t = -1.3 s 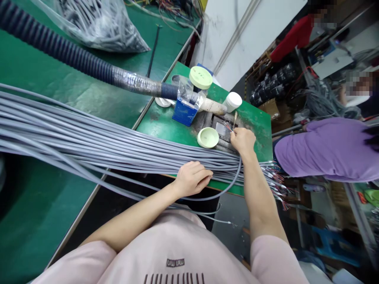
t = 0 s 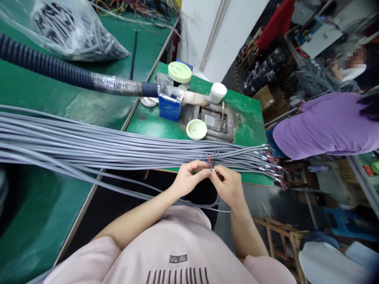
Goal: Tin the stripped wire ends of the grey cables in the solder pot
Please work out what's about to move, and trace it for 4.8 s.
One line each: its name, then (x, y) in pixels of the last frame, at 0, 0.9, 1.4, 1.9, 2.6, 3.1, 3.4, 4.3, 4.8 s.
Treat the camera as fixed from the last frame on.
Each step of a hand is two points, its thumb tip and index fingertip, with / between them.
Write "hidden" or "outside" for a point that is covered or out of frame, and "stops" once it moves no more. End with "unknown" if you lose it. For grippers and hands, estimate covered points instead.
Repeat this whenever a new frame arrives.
grey cable with stripped end: (213, 204) (220, 216) (219, 215) (235, 229) (219, 218) hidden hidden hidden hidden
grey cable with stripped end: hidden hidden hidden hidden (221, 170) (215, 184) (209, 191) (212, 207) (213, 208)
left hand: (211, 170)/(210, 170) (216, 174)/(207, 180) (216, 177)/(207, 181) (206, 167)/(206, 166) (214, 166)/(215, 164) (220, 182)/(220, 174) (210, 167)/(210, 168) (221, 174)/(214, 173) (219, 168)/(213, 168)
right hand: (209, 171)/(211, 179) (211, 182)/(210, 191) (210, 182)/(210, 193) (250, 198)/(249, 209) (224, 176)/(218, 166) (217, 195)/(210, 192) (209, 200)/(203, 198) (221, 184)/(215, 186) (217, 182)/(211, 184)

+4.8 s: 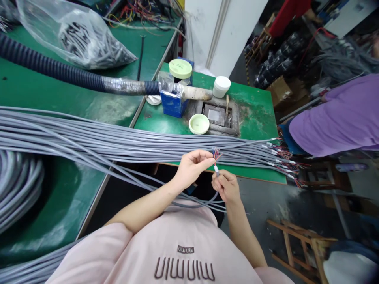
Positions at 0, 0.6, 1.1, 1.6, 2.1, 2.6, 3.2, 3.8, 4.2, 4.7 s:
grey cable with stripped end: (212, 200) (212, 175) (212, 175) (221, 208) (222, 204) (220, 199) (217, 185) (214, 173) (206, 171) (207, 176)
left hand: (217, 159)/(212, 160) (207, 160)/(206, 158) (206, 156)/(203, 153) (211, 170)/(213, 172) (219, 171)/(217, 172) (219, 165)/(214, 165) (205, 150)/(202, 153) (186, 140)/(187, 139) (187, 138)/(187, 142) (194, 148)/(196, 146)
right hand: (218, 175)/(213, 177) (212, 177)/(207, 175) (211, 177)/(208, 176) (215, 175)/(208, 169) (219, 167)/(215, 167) (220, 169)/(221, 168) (212, 149)/(214, 151) (198, 121)/(203, 122) (188, 136)/(194, 136) (199, 135)/(204, 137)

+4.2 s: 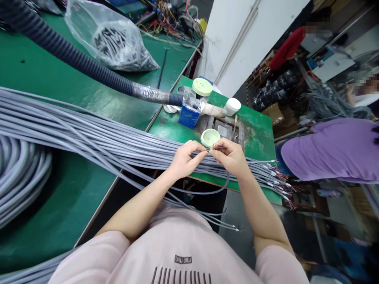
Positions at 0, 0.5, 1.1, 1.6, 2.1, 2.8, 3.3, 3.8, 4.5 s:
grey cable with stripped end: (224, 187) (222, 191) (221, 193) (230, 187) (227, 184) (233, 180) (231, 180) (231, 179) (227, 182)
left hand: (207, 152)/(205, 155) (211, 162)/(214, 161) (209, 160)/(210, 160) (200, 149)/(199, 146) stops
right hand: (209, 151)/(213, 151) (217, 151)/(220, 153) (215, 158)/(215, 159) (222, 138)/(225, 143) (212, 137)/(211, 137) (234, 130)/(233, 132) (231, 130)/(231, 131) (231, 130)/(231, 131) (212, 136)/(212, 138)

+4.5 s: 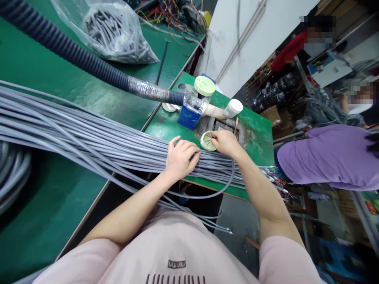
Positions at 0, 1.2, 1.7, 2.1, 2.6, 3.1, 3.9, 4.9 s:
grey cable with stripped end: (226, 188) (228, 184) (228, 189) (221, 211) (223, 216) (217, 221) (215, 221) (215, 220)
left hand: (200, 152)/(200, 152) (199, 152)/(200, 152) (199, 152)/(200, 152) (216, 170)/(214, 165) (225, 177)/(224, 170) (229, 192)/(225, 195) (227, 202)/(227, 203) (213, 188)/(218, 192)
right hand: (212, 138)/(212, 140) (231, 135)/(231, 137) (227, 141)/(230, 147) (215, 165)/(214, 169) (229, 180)/(226, 163) (229, 185)/(226, 177) (245, 173)/(240, 177) (223, 179)/(220, 178)

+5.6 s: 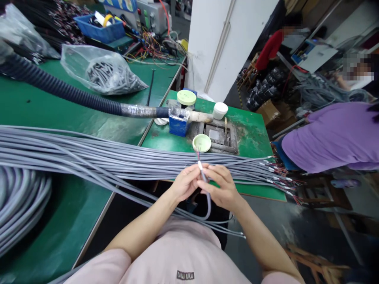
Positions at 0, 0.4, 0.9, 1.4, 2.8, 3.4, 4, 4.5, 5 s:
grey cable with stripped end: (209, 208) (238, 196) (233, 191) (226, 194) (222, 178) (223, 177) (237, 215) (229, 217) (221, 216)
left hand: (201, 169)/(208, 166) (213, 278)/(239, 282) (201, 171)/(206, 169) (201, 173)/(207, 171) (202, 171)/(206, 170) (202, 170)/(205, 169) (218, 182)/(222, 185) (223, 191)/(221, 195) (223, 190)/(217, 198)
right hand: (206, 187)/(198, 183) (237, 129)/(232, 127) (229, 127)/(225, 127) (210, 134)/(208, 134) (229, 119)/(227, 122) (229, 120)/(227, 122) (232, 190)/(224, 187) (229, 205)/(225, 195) (219, 201)/(214, 201)

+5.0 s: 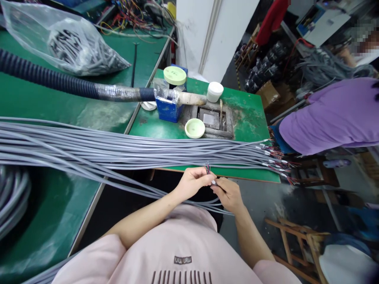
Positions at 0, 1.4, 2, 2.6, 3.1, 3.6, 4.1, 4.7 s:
grey cable with stripped end: (214, 200) (212, 202) (211, 201) (213, 199) (212, 201) (213, 203) (240, 209) (202, 204)
left hand: (216, 176)/(211, 184) (207, 165)/(203, 174) (206, 164)/(200, 175) (205, 164)/(204, 170) (207, 164)/(203, 169) (205, 164)/(202, 169) (199, 158)/(197, 161) (217, 173)/(215, 172)
right hand: (212, 186)/(208, 186) (211, 187)/(205, 188) (209, 186)/(203, 188) (212, 184)/(206, 185) (210, 185)/(205, 186) (211, 185)/(205, 188) (250, 192)/(243, 194) (214, 200)/(209, 202)

